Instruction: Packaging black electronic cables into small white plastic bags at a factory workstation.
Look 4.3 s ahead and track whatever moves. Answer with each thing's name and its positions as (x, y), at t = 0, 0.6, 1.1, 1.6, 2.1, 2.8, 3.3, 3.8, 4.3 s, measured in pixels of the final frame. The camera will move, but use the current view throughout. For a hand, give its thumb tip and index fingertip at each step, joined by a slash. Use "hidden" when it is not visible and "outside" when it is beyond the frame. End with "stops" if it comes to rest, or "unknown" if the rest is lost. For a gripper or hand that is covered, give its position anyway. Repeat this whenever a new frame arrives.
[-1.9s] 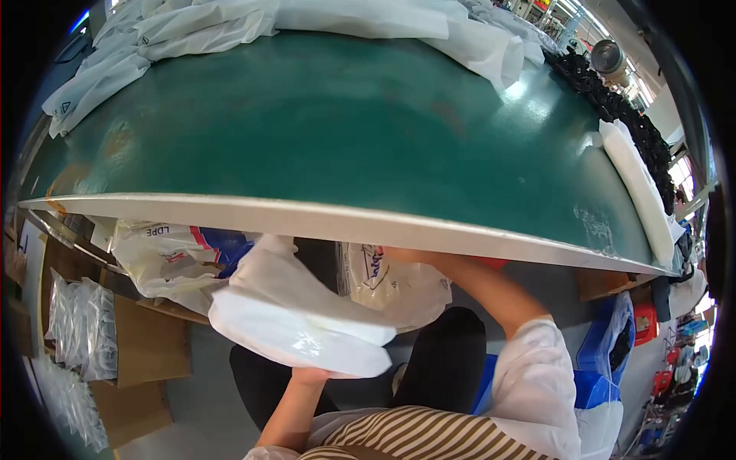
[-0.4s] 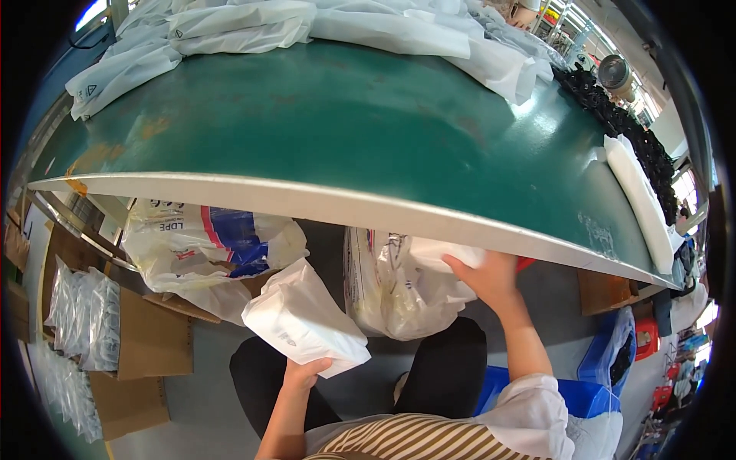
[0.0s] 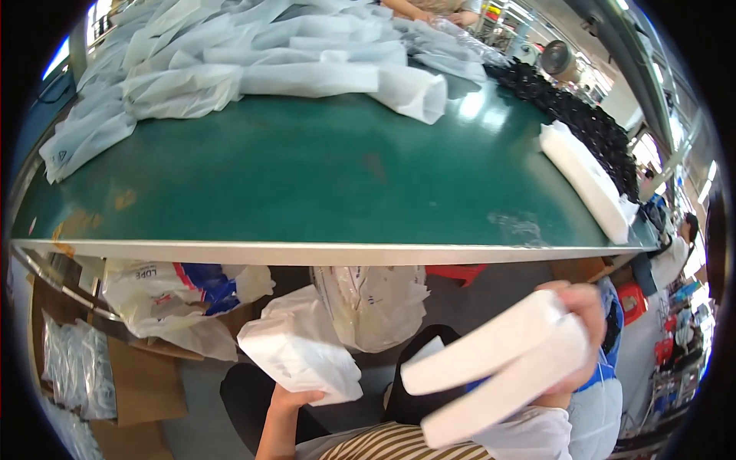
bundle of white bag packs: (299, 348) (358, 366) (324, 363) (334, 355) (352, 382) outside (478, 168) (497, 174) (660, 108)
pair of white bag packs: (500, 366) (545, 160) (549, 150) (549, 150) (549, 150) (549, 150) (497, 174) (562, 200) hidden
left hand: (323, 396)/(313, 341) (353, 436)/(373, 378) (338, 398)/(335, 364) (330, 345)/(332, 339) (338, 323)/(337, 314) outside/(400, 449) (542, 200)/(449, 187) (540, 182)/(477, 185) (683, 117)/(648, 118)
right hand: (536, 386)/(560, 283) (553, 98)/(544, 92) (422, 354)/(423, 336) (377, 374)/(376, 362) (377, 381)/(376, 374) (582, 335)/(573, 330) (506, 206)/(512, 191) (585, 177)/(544, 188) unknown

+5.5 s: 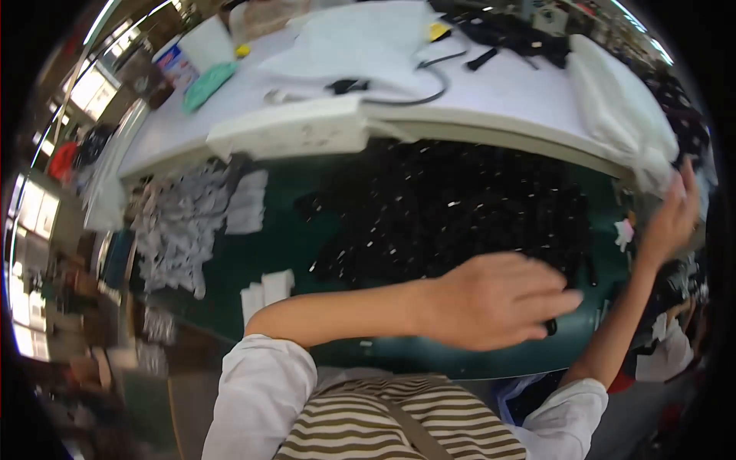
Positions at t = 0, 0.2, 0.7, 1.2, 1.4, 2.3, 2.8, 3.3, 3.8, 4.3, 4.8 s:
wrapped pack of white bags: (277, 287) (277, 287) (291, 292) (524, 276) hidden hidden hidden hidden hidden hidden hidden
stack of small white bags: (253, 301) (253, 301) (275, 306) (309, 321) (335, 320) (330, 295) (288, 310) (299, 311) (308, 310) (310, 329) (287, 343)
blue plastic stool: hidden hidden hidden hidden hidden hidden (384, 415) (378, 398) hidden hidden hidden
left hand: (540, 322)/(564, 282) (346, 314)/(347, 305) (283, 316)/(278, 308) (313, 329)/(318, 309) (338, 326)/(344, 306) (330, 292)/(336, 283) (289, 310)/(294, 295) (298, 304)/(301, 298) (304, 302)/(310, 296) (315, 318)/(308, 302) (296, 340)/(298, 317)
right hand: (677, 190)/(678, 171) (463, 291)/(456, 284) (291, 312)/(311, 310) (560, 311)/(567, 283) unknown

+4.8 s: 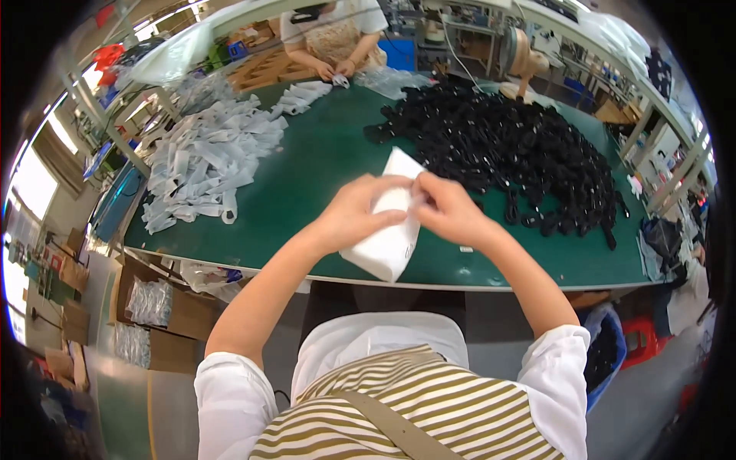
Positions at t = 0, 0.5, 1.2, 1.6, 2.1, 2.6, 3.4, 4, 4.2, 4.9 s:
stack of small white bags: (389, 219) (377, 251) (375, 272) (368, 242) (356, 223) (373, 230) (383, 232) (381, 248) (379, 253) (392, 250)
white plastic outer wrapper: hidden hidden hidden (379, 236) (363, 222) (377, 226) (385, 228) (382, 244) (381, 249) (388, 246)
left hand: (400, 216)/(406, 183) (380, 256)/(383, 217) (375, 282)/(374, 263) (357, 239)/(357, 225) (382, 237)/(374, 228) (380, 229)/(372, 233) (362, 233)/(354, 216) (369, 240)/(356, 227) (368, 245)/(354, 232) (356, 233)/(362, 228)
right hand: (412, 214)/(418, 201) (387, 249)/(393, 234) (393, 277)/(401, 274) (413, 225)/(414, 231) (395, 219)/(391, 216) (394, 241)/(397, 234) (394, 241)/(399, 231) (383, 256)/(389, 244) (382, 263)/(392, 244) (397, 248)/(393, 240)

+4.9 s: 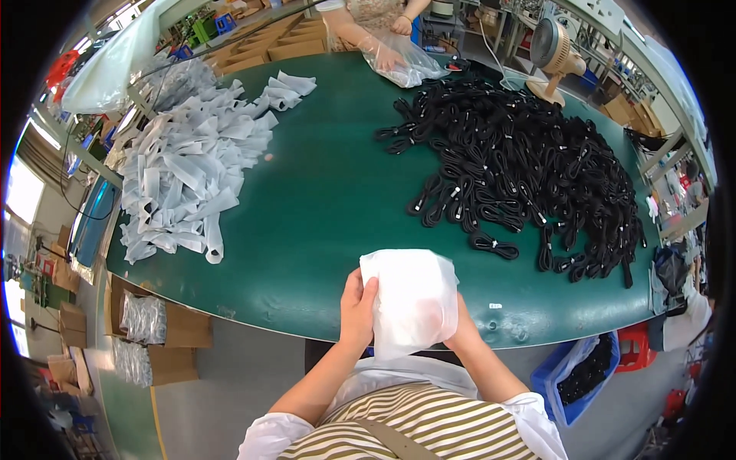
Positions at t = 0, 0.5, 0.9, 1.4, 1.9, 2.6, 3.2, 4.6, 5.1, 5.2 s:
stack of small white bags: (412, 301) (533, 257) (419, 274) (378, 290) (400, 278) (415, 277) (382, 281) stops
white plastic outer wrapper: (408, 301) (416, 280) (461, 282) (421, 287) (591, 308) (586, 313) stops
coiled black cable: (493, 246) (493, 246) (493, 246) (493, 246) (493, 246) (493, 246) (493, 246) (440, 290) (441, 286) (442, 280)
small white plastic bag: hidden hidden hidden hidden hidden hidden hidden (384, 279) (391, 261) (397, 258)
left hand: (370, 279)/(375, 269) (379, 255)/(379, 246) (408, 286)/(414, 266) (376, 290)/(376, 272) (394, 281)/(390, 263) (413, 284)/(409, 266) (347, 281)/(354, 275) (405, 283)/(404, 280) (411, 286)/(411, 282) (412, 278)/(409, 273)
right hand: (419, 304)/(413, 288) (543, 261)/(539, 240) (425, 272)/(420, 247) (421, 300)/(442, 278) (594, 303)/(596, 301) (460, 310)/(460, 280) (429, 286)/(414, 274) (441, 299)/(440, 283) (437, 296)/(438, 274) (435, 289)/(436, 266)

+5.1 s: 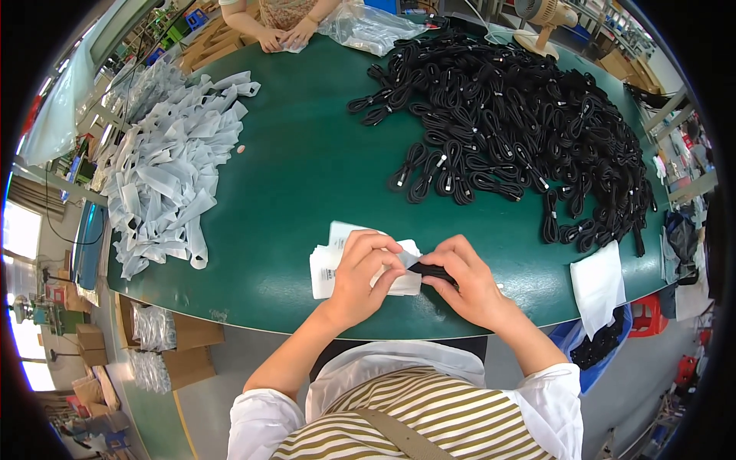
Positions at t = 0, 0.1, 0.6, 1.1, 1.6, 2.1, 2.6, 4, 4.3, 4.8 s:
coiled black cable: (430, 270) (430, 264) (330, 203) (308, 166) (311, 155) (301, 168) stops
small white plastic bag: (370, 247) (375, 244) (321, 191) (301, 159) (311, 154) (301, 168) stops
coiled black cable: (406, 167) (406, 167) (406, 167) (406, 167) (406, 172) (427, 174) (434, 268) (277, 190) stops
small white plastic bag: hidden hidden hidden hidden hidden (365, 269) (372, 266) (277, 190) stops
coiled black cable: hidden hidden hidden hidden hidden hidden (443, 202) (444, 214) (432, 266) (399, 251)
small white plastic bag: hidden hidden hidden hidden hidden hidden hidden (366, 268) (373, 267) (383, 254)
left hand: (398, 271)/(397, 268) (398, 262)/(393, 258) (333, 185)/(340, 196) (307, 167)/(317, 168) (311, 178)/(304, 156) (405, 272)/(403, 266) (397, 270)/(394, 264) (405, 267)/(403, 264) (398, 272)/(395, 267) (385, 253)/(381, 253)
right hand: (429, 279)/(426, 256) (425, 272)/(423, 248) (366, 217)/(352, 199) (332, 187)/(331, 181) (411, 170)/(415, 165) (427, 192)/(425, 168) (442, 274)/(439, 253) (454, 232)/(448, 216) (461, 276)/(448, 258) (417, 263)/(411, 240)

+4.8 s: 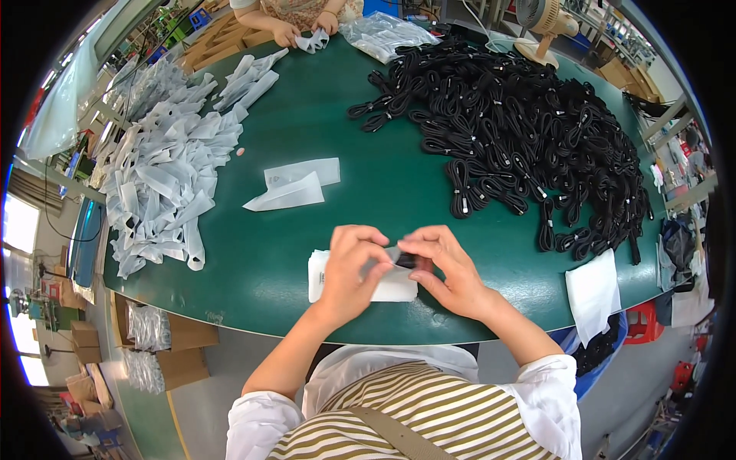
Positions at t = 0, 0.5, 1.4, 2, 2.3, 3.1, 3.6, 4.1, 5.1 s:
coiled black cable: (398, 258) (281, 206) (293, 201) stops
small white plastic bag: (382, 260) (282, 205) (293, 201) stops
coiled black cable: (459, 190) (451, 178) (427, 281) (432, 293) (370, 257) (251, 232) (283, 231) stops
small white plastic bag: hidden (362, 277) (364, 267) (376, 245) (368, 264) (249, 234) (283, 231) stops
coiled black cable: hidden hidden (464, 185) (464, 185) (464, 185) (451, 195) (449, 244) (425, 286) (394, 265)
small white plastic bag: hidden hidden hidden hidden hidden (364, 276) (364, 276) (367, 274) (375, 263)
left hand: (383, 259)/(380, 259) (295, 188)/(290, 182) (396, 276)/(395, 274) (400, 282)/(399, 280) (350, 239)/(348, 243) (268, 195)/(267, 196) (404, 283)/(401, 272) (397, 281)/(395, 278) (382, 253)/(379, 254)
right hand: (415, 269)/(410, 247) (454, 190)/(459, 173) (442, 289)/(428, 275) (429, 291)/(422, 281) (415, 261)/(416, 240) (459, 205)/(459, 187) (452, 253)/(450, 230) (438, 295)/(434, 279) (383, 281)/(393, 257)

